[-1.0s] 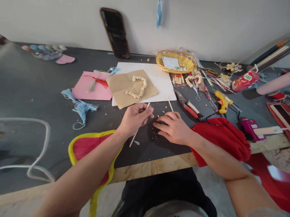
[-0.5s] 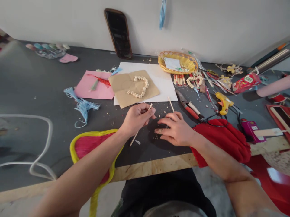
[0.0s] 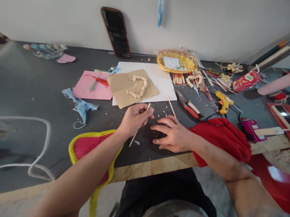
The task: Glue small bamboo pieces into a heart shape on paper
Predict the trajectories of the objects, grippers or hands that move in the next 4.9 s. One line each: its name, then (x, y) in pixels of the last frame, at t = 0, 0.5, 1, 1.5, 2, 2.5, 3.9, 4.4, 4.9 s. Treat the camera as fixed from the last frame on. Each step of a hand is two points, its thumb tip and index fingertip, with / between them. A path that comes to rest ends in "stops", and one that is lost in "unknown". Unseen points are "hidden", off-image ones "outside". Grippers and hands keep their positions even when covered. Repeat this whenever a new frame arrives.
left hand: (155, 109)/(152, 114) (155, 109)/(152, 114) (155, 109)/(152, 114) (155, 110)/(152, 115) (156, 110)/(153, 114) (155, 109)/(152, 114) (157, 115)/(159, 113) (155, 113)/(157, 111) (156, 113)/(155, 111)
right hand: (160, 147)/(155, 141) (160, 137)/(157, 133) (168, 128)/(165, 125) (169, 130)/(172, 129) (163, 132)/(162, 127) (161, 126)/(162, 127) (211, 153)/(217, 157) (172, 113)/(168, 114) (168, 117)/(168, 117)

